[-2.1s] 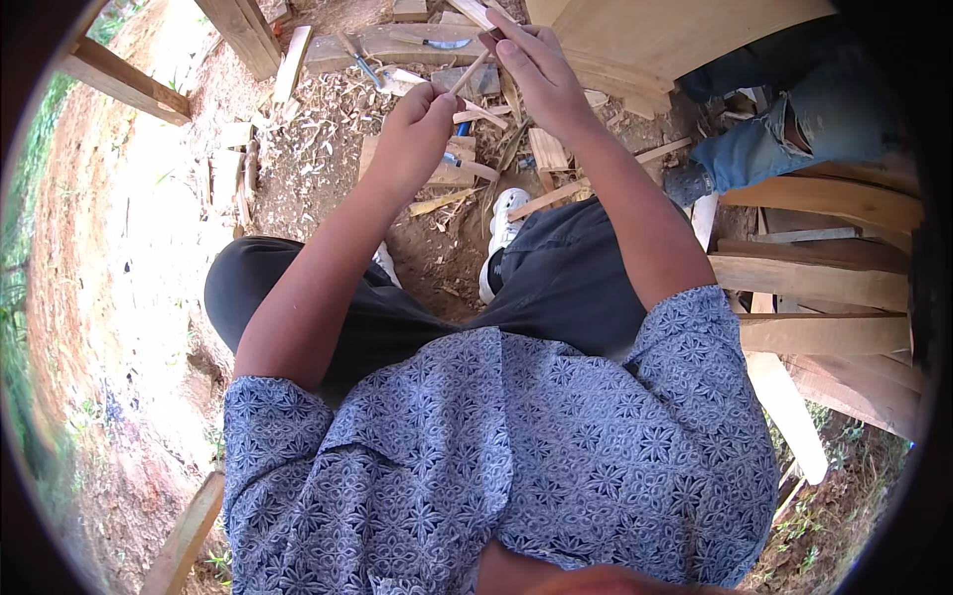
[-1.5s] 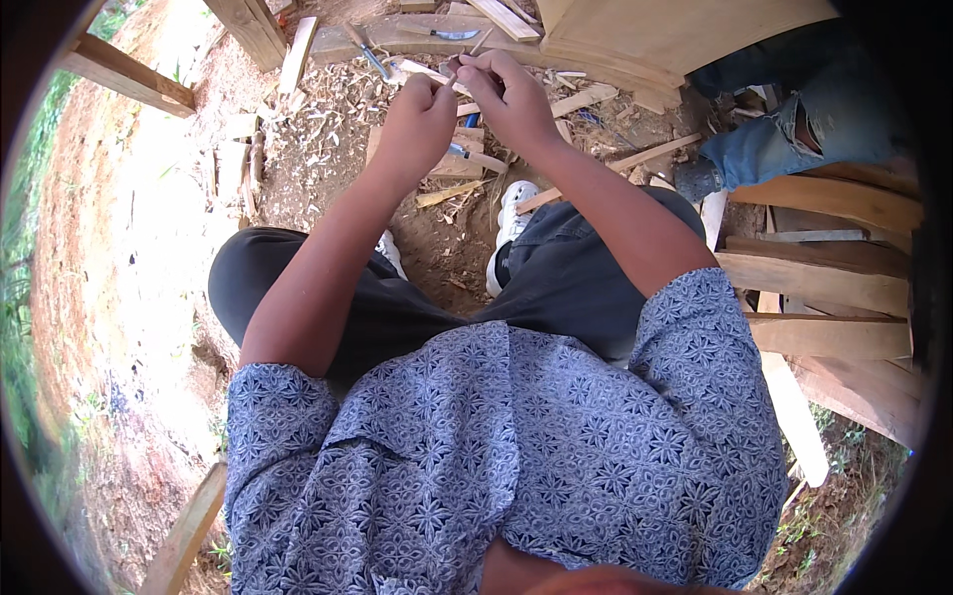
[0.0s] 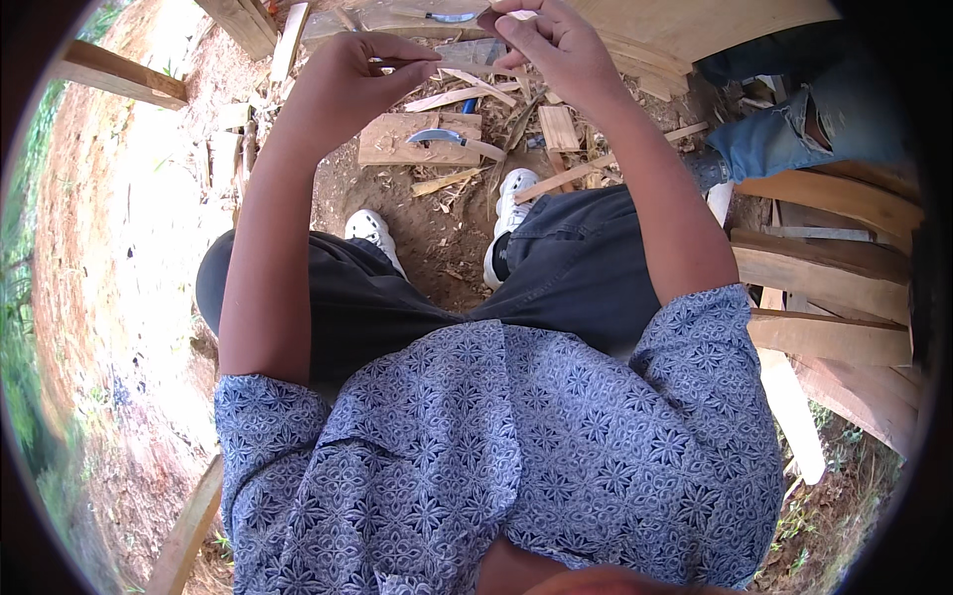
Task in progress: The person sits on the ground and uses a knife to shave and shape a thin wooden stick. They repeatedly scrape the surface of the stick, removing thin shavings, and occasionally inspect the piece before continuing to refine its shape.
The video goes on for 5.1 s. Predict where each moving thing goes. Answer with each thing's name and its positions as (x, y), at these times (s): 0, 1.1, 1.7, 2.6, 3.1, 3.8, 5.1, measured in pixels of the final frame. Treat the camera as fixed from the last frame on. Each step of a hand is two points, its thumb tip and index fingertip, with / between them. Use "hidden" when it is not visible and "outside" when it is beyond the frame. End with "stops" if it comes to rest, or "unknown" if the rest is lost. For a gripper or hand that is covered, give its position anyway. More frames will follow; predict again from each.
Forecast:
thin wooden stick: hidden (491, 34) (474, 45) (490, 24) (482, 36) (487, 32) (491, 29)
folded dark brown sandpaper: (490, 21) (464, 58) (489, 17) (461, 40) (500, 9) (531, 5) (527, 2)
left hand: (429, 71)/(428, 59) (460, 72)/(474, 78) (460, 68)/(457, 80) (457, 66)/(447, 80) (460, 64)/(446, 72) (453, 60)/(436, 65) (451, 60)/(438, 65)
right hand: (503, 16)/(497, 9) (477, 60)/(475, 44) (490, 28)/(490, 25) (470, 41)/(471, 49) (500, 19)/(499, 20) (512, 15)/(517, 27) (508, 14)/(512, 23)

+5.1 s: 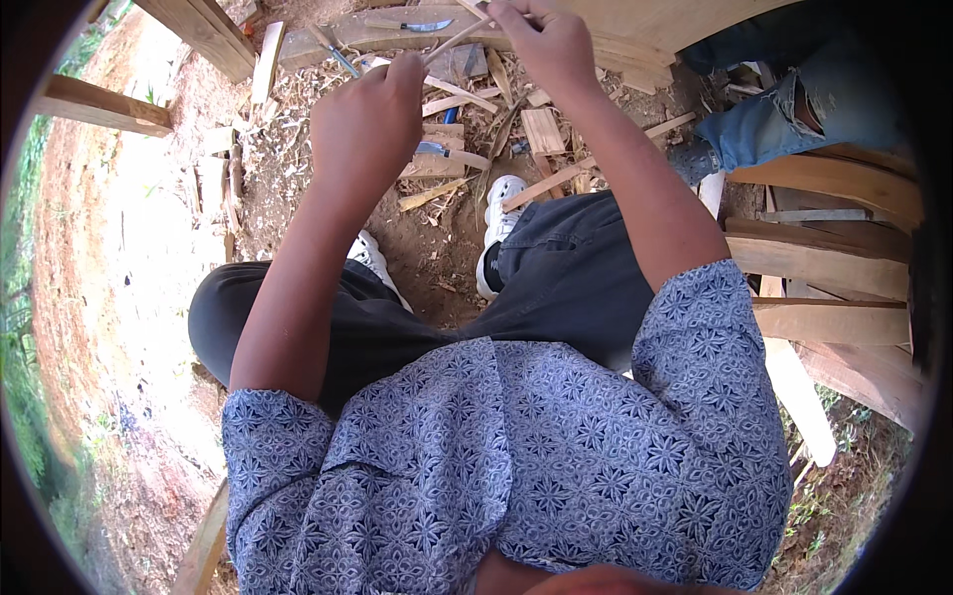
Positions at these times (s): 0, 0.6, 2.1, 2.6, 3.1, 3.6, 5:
thin wooden stick: (453, 42) (456, 38) (437, 57) (446, 49) (447, 44) (445, 47) (445, 62)
folded dark brown sandpaper: (488, 9) (494, 1) (438, 31) (415, 68) (415, 65) (425, 45) (435, 47)
left hand: (415, 79)/(402, 85) (424, 71)/(436, 91) (430, 83)/(427, 120) (424, 90)/(420, 125) (424, 89)/(422, 125) (433, 88)/(432, 123) (431, 93)/(424, 127)
right hand: (470, 23)/(476, 31) (488, 19)/(490, 24) (451, 37)/(453, 42) (440, 44)/(439, 41) (443, 49)/(439, 43) (450, 30)/(456, 39) (449, 39)/(449, 41)

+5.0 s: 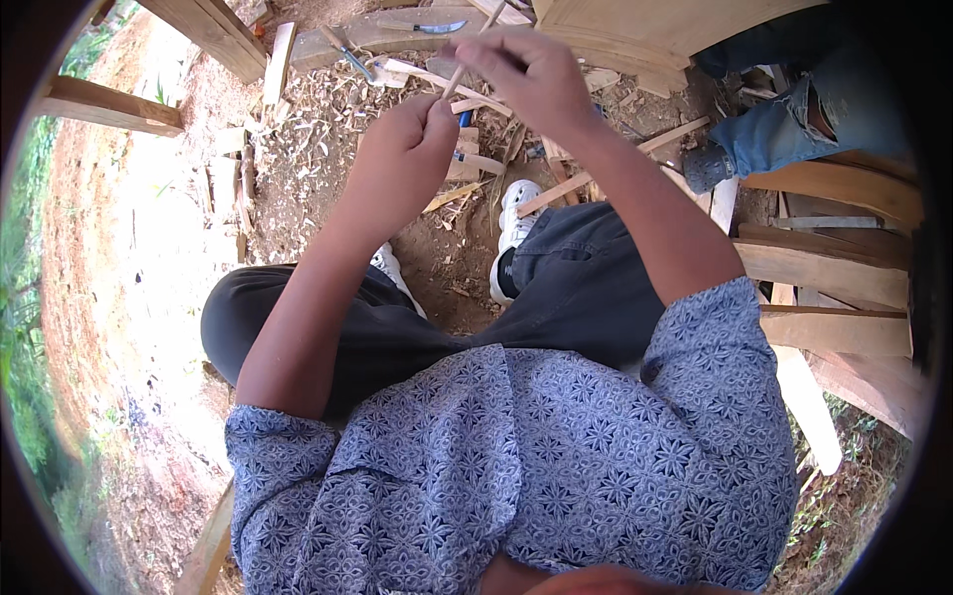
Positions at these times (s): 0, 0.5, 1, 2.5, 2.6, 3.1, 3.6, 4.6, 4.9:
thin wooden stick: (462, 68) (467, 56) (469, 50) (457, 49) (454, 62) (458, 49) (454, 63) (414, 36) (413, 38)
folded dark brown sandpaper: (451, 52) (431, 83) (439, 61) (428, 68) (463, 17) (429, 71) (451, 23) (395, 57) (396, 38)
left hand: (447, 100)/(440, 135) (450, 105)/(445, 140) (451, 104)/(446, 135) (432, 91)/(444, 117) (438, 94)/(445, 123) (437, 94)/(441, 124) (445, 93)/(446, 125) (404, 89)/(405, 127) (407, 85)/(409, 125)
right hand: (466, 43)/(465, 45) (477, 40)/(476, 47) (466, 41)/(469, 50) (459, 45)/(457, 40) (468, 38)/(470, 37) (458, 51)/(455, 50) (463, 31)/(461, 32) (419, 37)/(416, 34) (416, 27)/(413, 27)

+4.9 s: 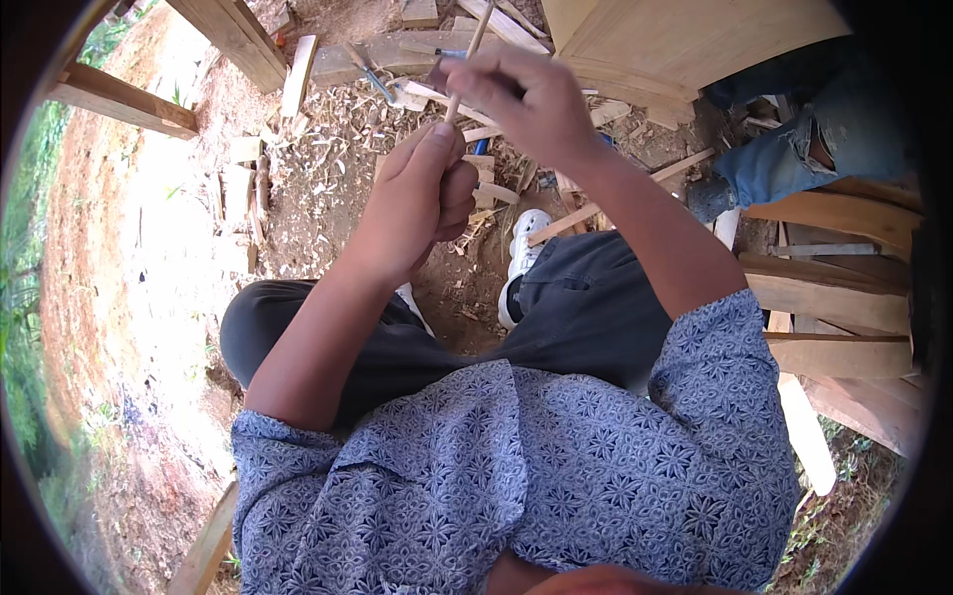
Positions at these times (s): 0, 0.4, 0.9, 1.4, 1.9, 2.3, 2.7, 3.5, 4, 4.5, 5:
thin wooden stick: (462, 80) (480, 90) (467, 93) (468, 98) (472, 98) (487, 82) (479, 88) (479, 89) (487, 87) (511, 90) (463, 99)
folded dark brown sandpaper: (442, 76) (483, 25) (459, 46) (449, 91) (460, 68) (470, 54) (478, 42) (470, 58) (499, 27) (535, 13) (642, 76)
left hand: (452, 126)/(452, 166) (465, 134)/(469, 170) (467, 139)/(465, 176) (464, 135)/(465, 175) (469, 135)/(471, 167) (471, 134)/(470, 162) (471, 127)/(463, 155) (475, 135)/(465, 161) (474, 127)/(476, 160) (481, 145)/(480, 175) (429, 155)/(458, 164)
right hand: (463, 68)/(457, 66) (479, 57)/(475, 51) (470, 72)/(462, 63) (475, 74)/(466, 67) (487, 61)/(479, 60) (511, 39)/(504, 42) (493, 49)/(488, 45) (489, 62)/(482, 52) (499, 55)/(495, 53) (546, 31)/(538, 27) (665, 94)/(629, 61)

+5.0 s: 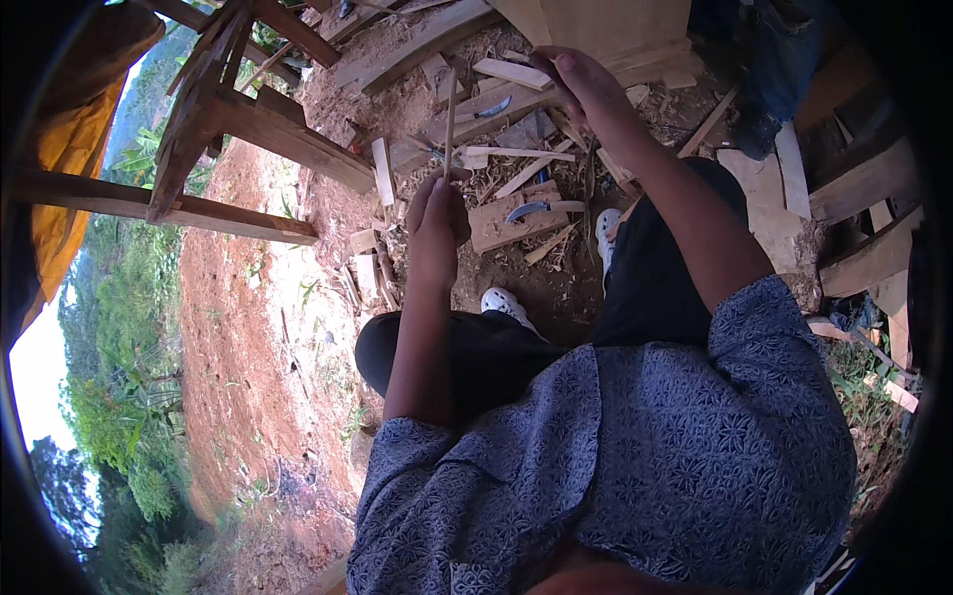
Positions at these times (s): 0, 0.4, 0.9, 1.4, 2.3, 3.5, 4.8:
thin wooden stick: (450, 141) (506, 199) (542, 201) (530, 195) (536, 202) (524, 209) (479, 150)
folded dark brown sandpaper: (542, 61) (550, 129) (553, 146) (547, 164) (554, 166) (553, 158) (488, 122)
left hand: (446, 181)/(469, 180) (504, 232)/(528, 219) (552, 267)/(567, 261) (538, 257)/(561, 268) (520, 259)/(550, 280) (543, 257)/(540, 242) (475, 161)/(482, 144)
right hand: (554, 62)/(536, 57) (542, 145)/(516, 157) (538, 179)/(526, 185) (528, 220)/(517, 205) (545, 213)/(509, 200) (534, 178)/(517, 156) (474, 130)/(485, 121)

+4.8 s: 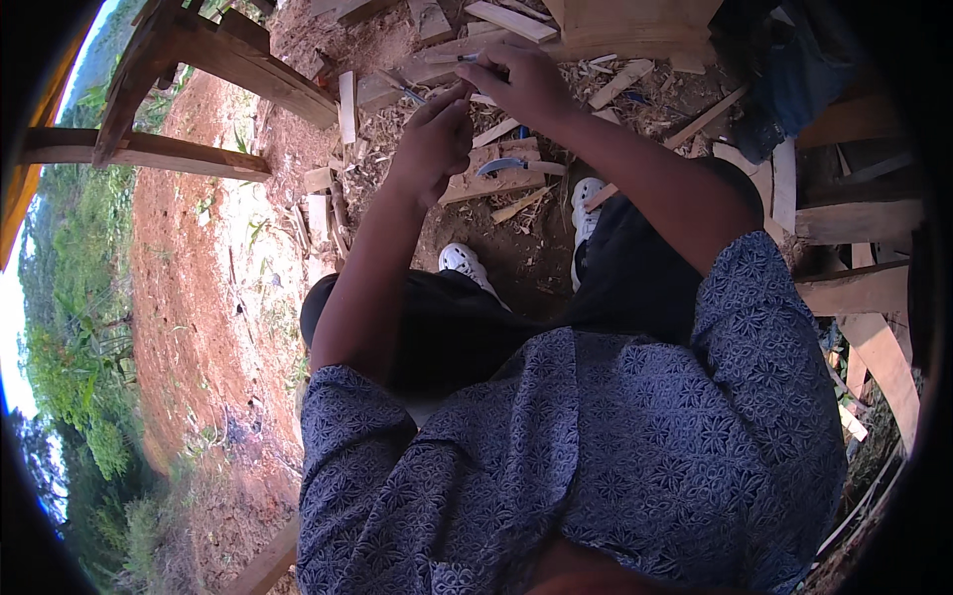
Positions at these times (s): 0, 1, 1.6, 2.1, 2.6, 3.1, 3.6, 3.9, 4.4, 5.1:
thin wooden stick: (469, 94) (500, 107) (500, 104) (506, 103) (491, 106) (495, 97) (489, 96) (492, 97) (493, 90) (491, 102)
folded dark brown sandpaper: (485, 64) (509, 83) (507, 85) (511, 75) (495, 92) (499, 69) (494, 68) (498, 66) (495, 61) (492, 85)
left hand: (464, 106)/(473, 88) (495, 118)/(503, 106) (498, 114)/(506, 114) (503, 112)/(512, 113) (491, 110)/(500, 114) (493, 107)/(504, 112) (486, 104)/(495, 112) (487, 108)/(499, 117) stops
right hand: (468, 70)/(482, 62) (504, 69)/(514, 72) (492, 66)/(518, 81) (496, 56)/(522, 73) (485, 73)/(522, 88) (496, 60)/(524, 78) (491, 60)/(520, 75) (497, 50)/(523, 66) (490, 56)/(517, 70) (488, 60)/(512, 79)

